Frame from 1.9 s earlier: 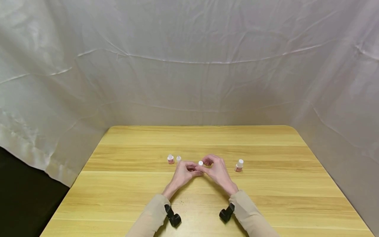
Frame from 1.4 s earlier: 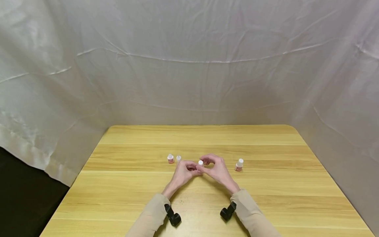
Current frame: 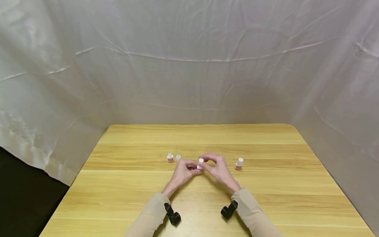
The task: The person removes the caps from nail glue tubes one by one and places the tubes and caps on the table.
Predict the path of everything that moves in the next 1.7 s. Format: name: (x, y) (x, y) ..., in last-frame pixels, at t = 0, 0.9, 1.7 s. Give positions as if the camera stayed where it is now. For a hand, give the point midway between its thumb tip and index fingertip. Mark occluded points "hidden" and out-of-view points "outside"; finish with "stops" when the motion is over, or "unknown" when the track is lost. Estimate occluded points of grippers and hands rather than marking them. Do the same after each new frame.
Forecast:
white nail glue cap with brush: (201, 161) (203, 158) (207, 155)
right hand: (200, 161) (202, 158) (207, 154)

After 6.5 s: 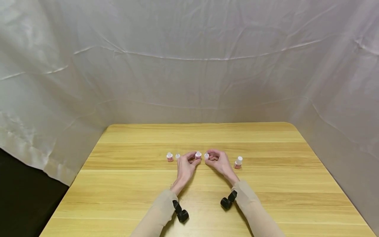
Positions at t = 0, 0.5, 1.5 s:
left hand: (200, 156) (197, 155) (211, 165)
right hand: (207, 157) (210, 160) (238, 175)

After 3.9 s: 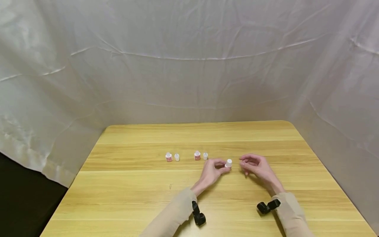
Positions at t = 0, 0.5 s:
small nail glue bottle with pink label: (228, 166) (220, 168)
white nail glue cap: (229, 161) (221, 163)
left hand: (231, 166) (223, 169)
right hand: (241, 161) (229, 162)

